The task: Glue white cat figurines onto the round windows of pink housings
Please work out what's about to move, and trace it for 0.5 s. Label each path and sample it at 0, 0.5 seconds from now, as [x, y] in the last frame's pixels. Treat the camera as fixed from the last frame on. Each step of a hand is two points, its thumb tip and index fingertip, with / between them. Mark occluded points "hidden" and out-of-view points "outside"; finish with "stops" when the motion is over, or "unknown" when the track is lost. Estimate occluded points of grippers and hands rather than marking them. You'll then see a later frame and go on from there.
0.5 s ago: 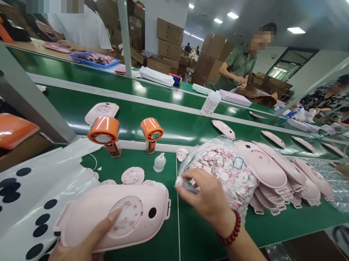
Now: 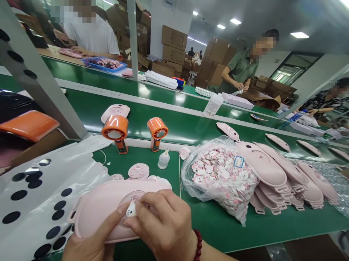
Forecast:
right hand: [132, 217]/[133, 211] [142, 211]/[144, 187]

